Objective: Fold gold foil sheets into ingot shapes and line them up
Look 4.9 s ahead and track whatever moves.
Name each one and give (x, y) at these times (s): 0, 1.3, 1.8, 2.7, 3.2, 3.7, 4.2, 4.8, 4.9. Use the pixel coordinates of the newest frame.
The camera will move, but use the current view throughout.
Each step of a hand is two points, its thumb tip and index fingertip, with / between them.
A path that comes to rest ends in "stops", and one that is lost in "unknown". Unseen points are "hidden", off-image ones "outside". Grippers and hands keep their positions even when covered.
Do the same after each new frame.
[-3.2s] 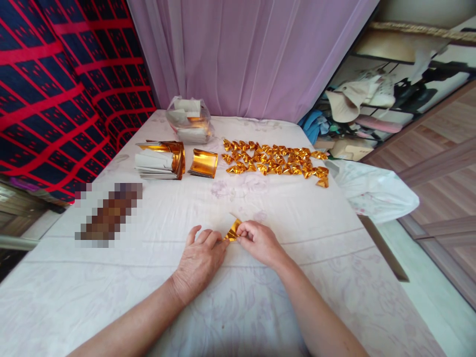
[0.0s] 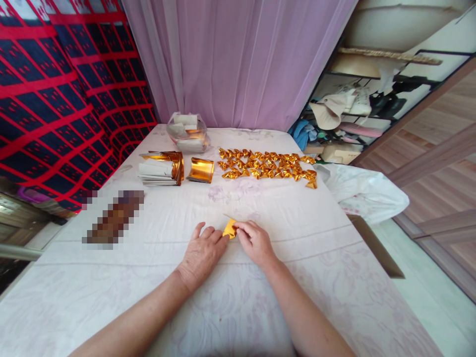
partly folded gold foil sheet: (230, 229) (217, 239) stops
left hand: (223, 243)/(228, 239) (208, 240)/(213, 238) (213, 245)/(211, 241) stops
right hand: (240, 230)/(232, 226) (225, 246)/(221, 249) (225, 250)/(223, 252) (226, 245)/(227, 249) stops

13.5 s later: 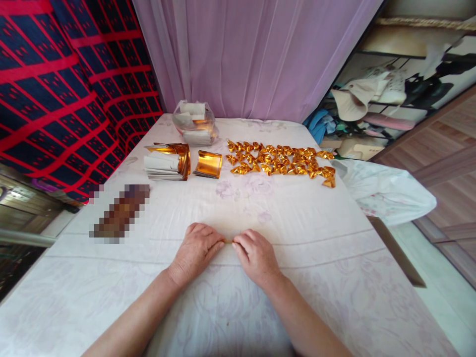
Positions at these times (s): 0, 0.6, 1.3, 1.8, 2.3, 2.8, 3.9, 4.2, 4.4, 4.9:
left hand: (223, 242)/(224, 243) (219, 239)/(214, 243) (219, 238)/(212, 242) (217, 239)/(211, 241) (217, 238)/(225, 232) (218, 238)/(225, 232) (218, 239)/(225, 232) (217, 240)/(225, 232) (227, 239)/(224, 233) (211, 240)/(224, 232)
right hand: (235, 241)/(234, 246) (236, 240)/(236, 245) (235, 237)/(237, 243) (236, 237)/(237, 242) (239, 237)/(235, 239) (240, 244)/(230, 237) (245, 250)/(233, 244) (250, 252)/(236, 243) stops

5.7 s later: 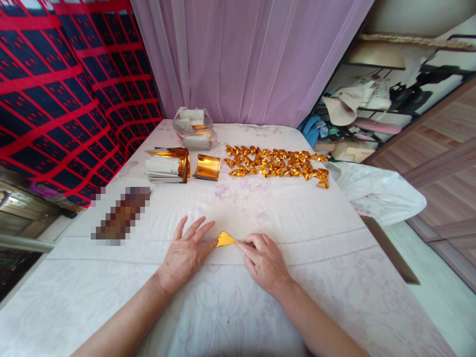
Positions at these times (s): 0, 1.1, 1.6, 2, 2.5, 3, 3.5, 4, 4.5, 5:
partly folded gold foil sheet: (225, 239) (227, 240) (225, 240) (226, 241) (231, 214) (231, 220) (232, 224) (230, 224) (231, 226) (228, 228)
left hand: (207, 245)/(219, 243) (215, 241)/(222, 235) (214, 242)/(224, 237) (214, 242)/(224, 237) (231, 227)/(231, 218) (232, 222)/(225, 222) (225, 228)/(230, 216) (231, 230)/(233, 223) (226, 230)/(227, 226) (219, 231)/(222, 225)
right hand: (248, 252)/(234, 243) (242, 241)/(239, 235) (233, 246)/(237, 242) (233, 247)/(234, 241) (238, 223)/(238, 211) (235, 231)/(236, 215) (237, 233)/(236, 216) (234, 234)/(236, 214) (235, 235)/(232, 218) (242, 241)/(229, 236)

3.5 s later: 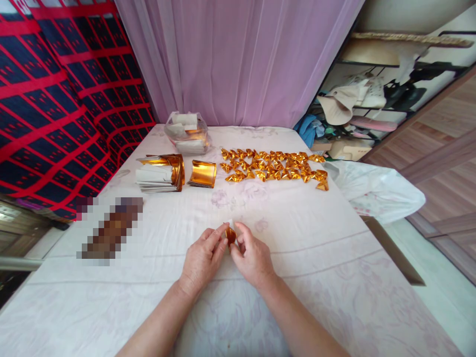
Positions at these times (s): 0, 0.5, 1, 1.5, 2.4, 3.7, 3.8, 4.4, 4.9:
left hand: (222, 240)/(228, 226) (229, 241)/(231, 233) (224, 241)/(225, 236) (216, 242)/(219, 235) (222, 248)/(222, 240) (223, 250)/(224, 245) stops
right hand: (236, 244)/(234, 225) (233, 245)/(234, 223) (234, 246)/(230, 227) (241, 252)/(228, 247) (239, 251)/(230, 249) (233, 241)/(233, 247) stops

